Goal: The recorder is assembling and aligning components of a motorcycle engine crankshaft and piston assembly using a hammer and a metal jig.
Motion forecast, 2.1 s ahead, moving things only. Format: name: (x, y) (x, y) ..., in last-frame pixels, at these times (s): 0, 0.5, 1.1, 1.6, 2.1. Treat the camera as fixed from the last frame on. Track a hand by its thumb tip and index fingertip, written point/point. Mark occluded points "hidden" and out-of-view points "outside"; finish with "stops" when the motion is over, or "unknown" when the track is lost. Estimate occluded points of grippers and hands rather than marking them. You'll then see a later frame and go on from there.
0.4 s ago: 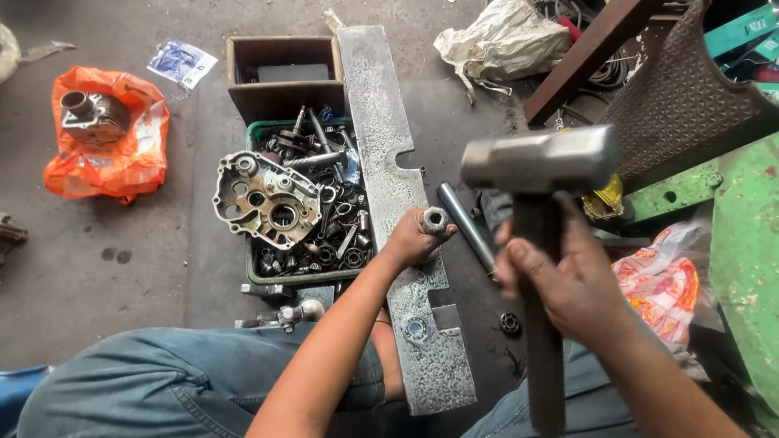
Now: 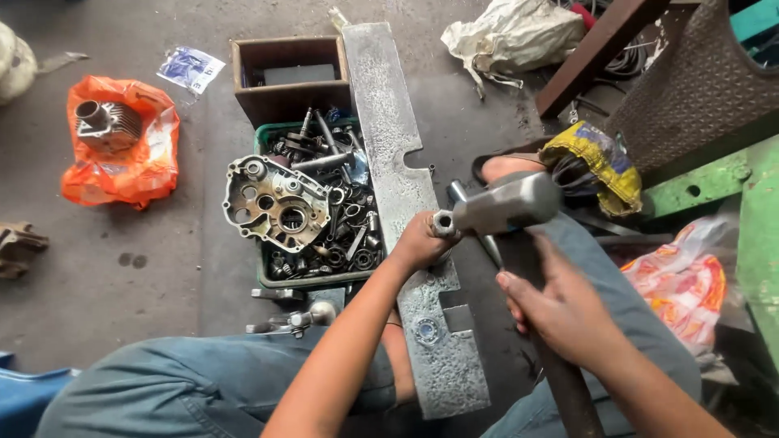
steel-headed hammer with wooden handle: (516, 247) (502, 243) (537, 248) (520, 237) (482, 274)
right hand: (502, 284)/(517, 228) (496, 279)/(504, 232) (513, 283)/(522, 236) (501, 273)/(509, 230) (478, 285)/(495, 273)

